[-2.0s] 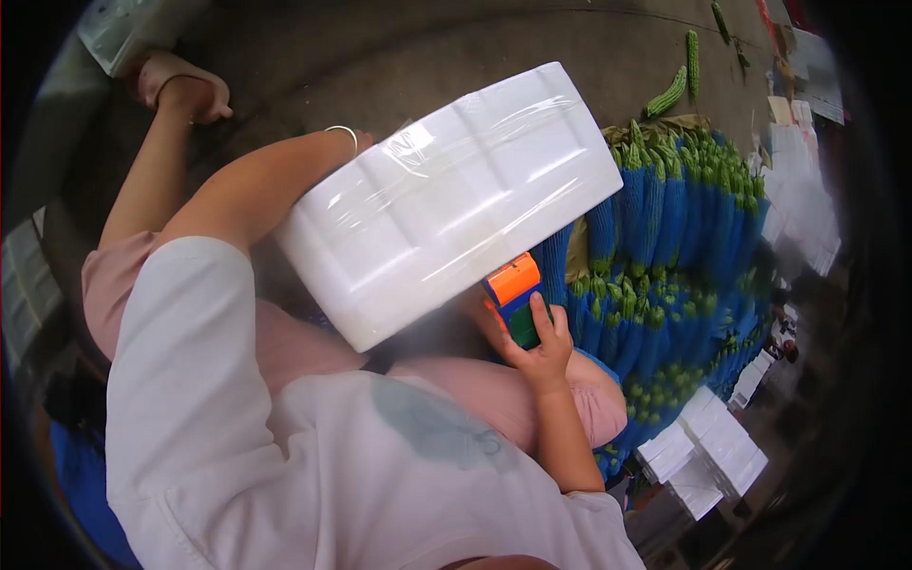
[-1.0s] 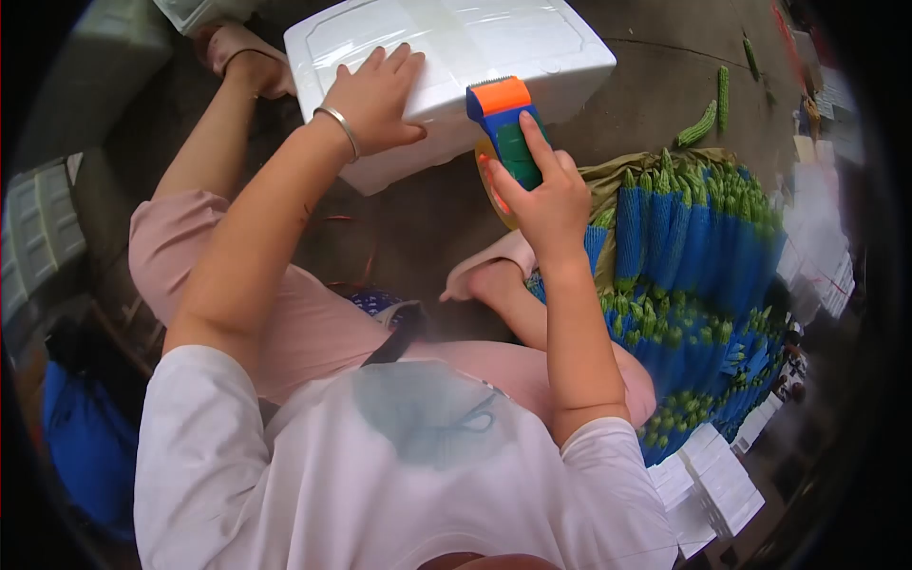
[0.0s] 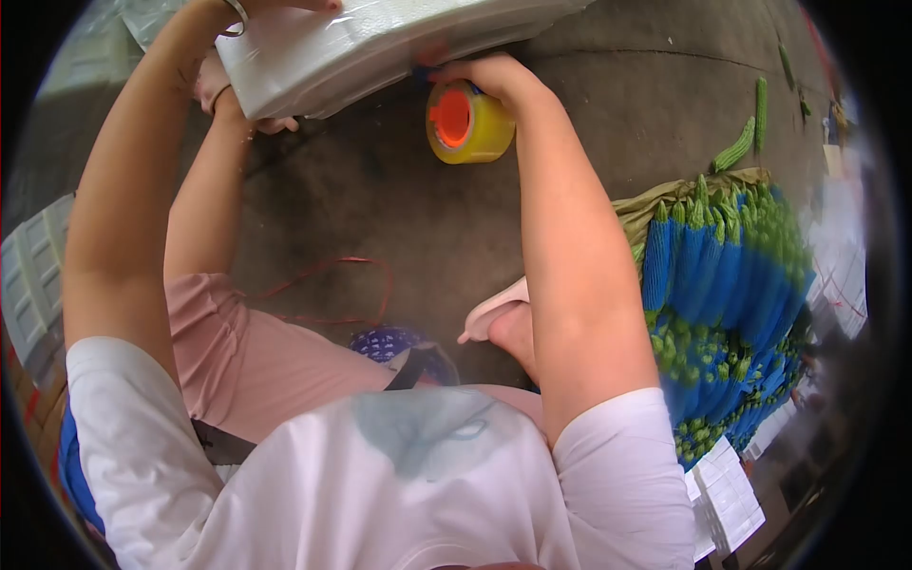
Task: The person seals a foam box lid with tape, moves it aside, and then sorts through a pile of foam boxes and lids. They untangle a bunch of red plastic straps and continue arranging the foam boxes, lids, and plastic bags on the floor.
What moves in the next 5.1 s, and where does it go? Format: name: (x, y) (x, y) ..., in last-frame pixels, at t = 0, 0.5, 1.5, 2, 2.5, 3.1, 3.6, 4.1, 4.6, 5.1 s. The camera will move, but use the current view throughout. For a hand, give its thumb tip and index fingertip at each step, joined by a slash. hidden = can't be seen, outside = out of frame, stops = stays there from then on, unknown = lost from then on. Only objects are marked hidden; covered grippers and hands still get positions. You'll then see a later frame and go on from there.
taped white foam box with lid: (385, 43) (453, 118) hidden hidden hidden hidden hidden hidden hidden hidden
orange and blue tape dispenser: (465, 114) (734, 236) (795, 342) hidden hidden hidden hidden (144, 365) (417, 322) (432, 232)
left hand: (331, 17)/outside (447, 228)/(471, 177) (105, 371)/(67, 260) unknown
right hand: (447, 84)/(446, 85) (738, 260)/(726, 220) (810, 408)/(813, 361) unknown

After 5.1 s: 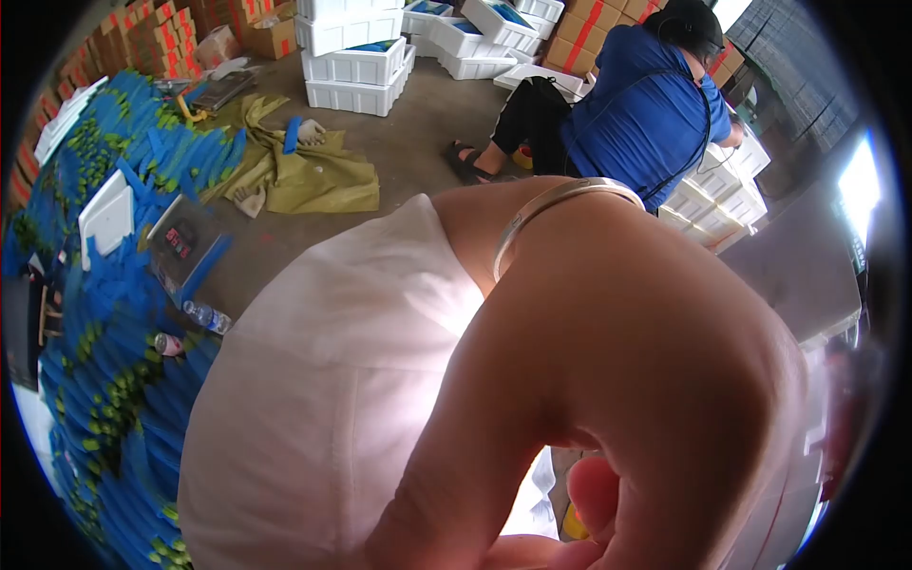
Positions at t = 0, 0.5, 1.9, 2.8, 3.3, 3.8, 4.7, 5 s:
orange and blue tape dispenser: (596, 527) (593, 529) (640, 569) hidden hidden (626, 554) hidden hidden
foam box holding clear plastic bags: (687, 424) (687, 424) (687, 424) (687, 424) (687, 424) (689, 425) (675, 410) (687, 423)
empty white foam box: hidden hidden hidden hidden hidden hidden (727, 526) (708, 529)
left hand: (329, 409)/(429, 465) (584, 396)/(581, 365) (629, 555)/(651, 551) (658, 467)/(655, 470) (658, 439)/(659, 444) (665, 436)/(677, 433) (653, 401)/(655, 397) (716, 451)/(715, 448)
right hand: (616, 511)/(621, 502) (612, 529)/(624, 528) outside outside outside (668, 518)/(665, 519) (711, 540)/(716, 542) (710, 563)/outside

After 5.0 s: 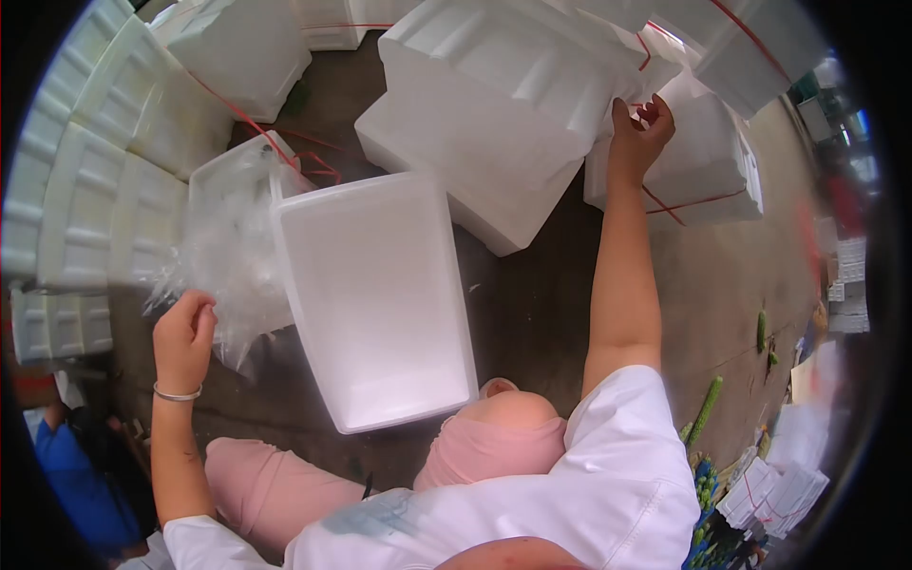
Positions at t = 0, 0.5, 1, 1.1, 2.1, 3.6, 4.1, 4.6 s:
empty white foam box: (492, 107) (546, 79) (240, 65) (243, 74) (243, 74) (290, 39) (711, 267) (705, 403)
empty white foam box: hidden hidden hidden hidden hidden (197, 40) (240, 50) (258, 48)
white foam lid: hidden hidden hidden hidden (355, 115) (424, 127) stops
left hand: (209, 316)/(209, 309) (539, 198)/(445, 114) (178, 102)/(171, 102) (174, 131)/(170, 139) (328, 113)/(336, 53) (276, 140)/(286, 106) (197, 21)/(182, 26) (207, 21)/(212, 28)
right hand: (605, 105)/(647, 94) (643, 104)/(658, 81) (356, 72)/outside (386, 116)/(408, 37) (664, 242)/(671, 228) (313, 38)/(320, 40) (781, 504)/(787, 435) (630, 499)/(649, 477)

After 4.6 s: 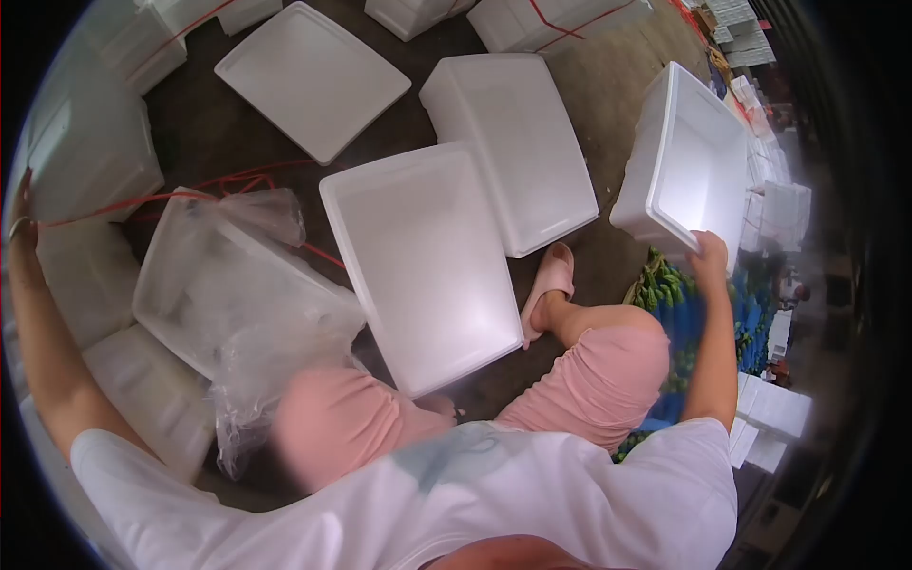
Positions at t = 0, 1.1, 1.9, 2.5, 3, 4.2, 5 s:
empty white foam box: (513, 150) (514, 166) (535, 157) stops
empty white foam box: (687, 164) (624, 137) stops
empty white foam box: (88, 142) (95, 81) (694, 83) (691, 198) (703, 180) stops
right hand: (691, 256)/(693, 234) (566, 269)/(548, 250) (670, 218)/(650, 126) (678, 248)/(684, 242) (617, 25)/outside (487, 155)/(467, 140) (672, 431)/(651, 409)

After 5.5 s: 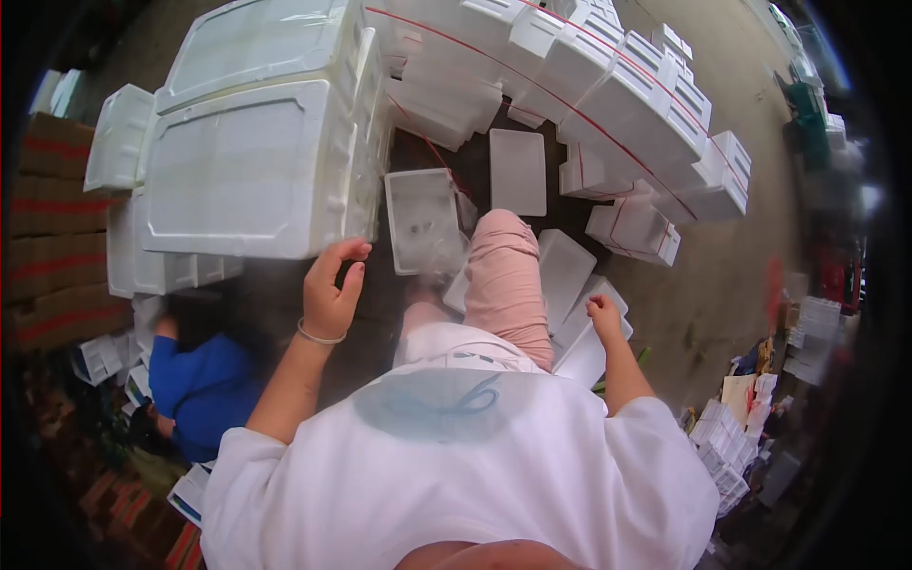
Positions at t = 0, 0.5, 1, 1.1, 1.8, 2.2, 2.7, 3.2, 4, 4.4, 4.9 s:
bunch of red plastic straps: (425, 142) (425, 142) (340, 86) (333, 89) (300, 87) (404, 51) (495, 49) (631, 95) (699, 192) (705, 237) (616, 368)
empty white foam box: hidden hidden hidden hidden hidden hidden hidden hidden hidden (382, 5) (421, 34)
left hand: (360, 268)/(364, 244) (253, 114)/(236, 71) (303, 23)/(271, 19) (303, 21)/(270, 20) (297, 41)/(261, 34) (300, 30)/(267, 26) (283, 53)/(259, 35) (285, 43)/(256, 37) (284, 44)/(256, 36) unknown
right hand: (584, 304)/(587, 301) (541, 172)/(541, 167) (391, 35)/(392, 36) (372, 33)/(374, 34) (311, 46)/(314, 50) outside/(390, 2) outside/(481, 3) (748, 101)/(739, 90) (849, 378)/(853, 372) (808, 494)/(810, 491) (666, 569)/outside

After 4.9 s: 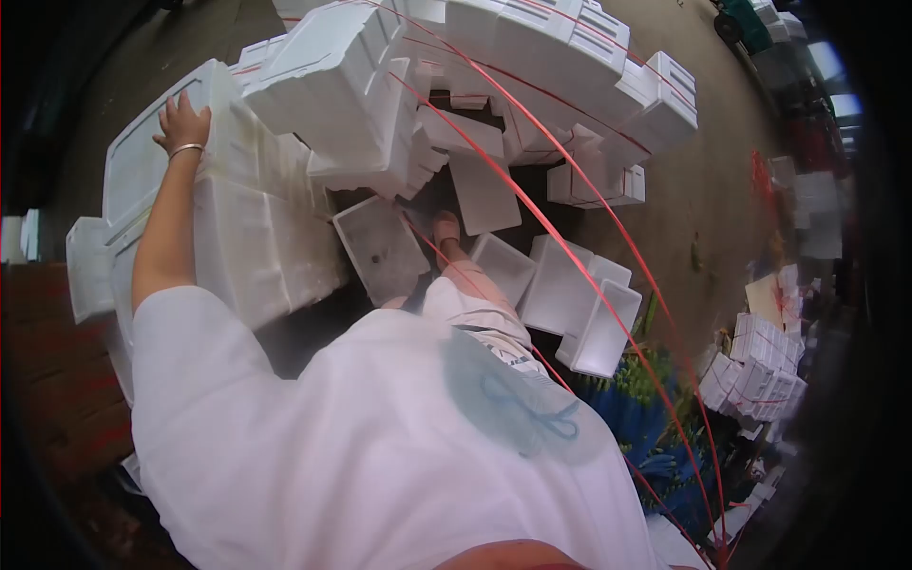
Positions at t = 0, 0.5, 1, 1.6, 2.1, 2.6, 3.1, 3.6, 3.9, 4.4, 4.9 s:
bunch of red plastic straps: (627, 321) (566, 420) (521, 417) (559, 367) (592, 363) (581, 377) (506, 338) (492, 334) stops
empty white foam box: (314, 71) (326, 146) (437, 294) (468, 393) (405, 403) (386, 405) (373, 436) (378, 449) (399, 458) (374, 480) (372, 434)
empty white foam box: hidden hidden hidden hidden (416, 353) (396, 353) (374, 377) (377, 389) (384, 395) (371, 407) (378, 403)
empty white foam box: hidden hidden (457, 208) (475, 300) (409, 295) (404, 305) (400, 318) stops
left hand: (213, 113)/(186, 100) (476, 261)/(484, 246) (561, 420)/(538, 427) (478, 389)/(473, 359) (436, 392)/(420, 368) (403, 370)/(398, 359) (381, 426)/(381, 406) (403, 447)/(395, 426) (424, 463)/(412, 446) (397, 507)/(393, 501) (396, 458)/(394, 453)
right hand: (744, 509)/(746, 509) outside (659, 427)/(666, 412) (607, 403)/(600, 402) (687, 424)/(685, 419) (659, 460)/(656, 460) (476, 376)/(473, 360) (424, 359)/(411, 371) (420, 386)/(409, 391) (411, 373)/(400, 380) (405, 359)/(407, 351)

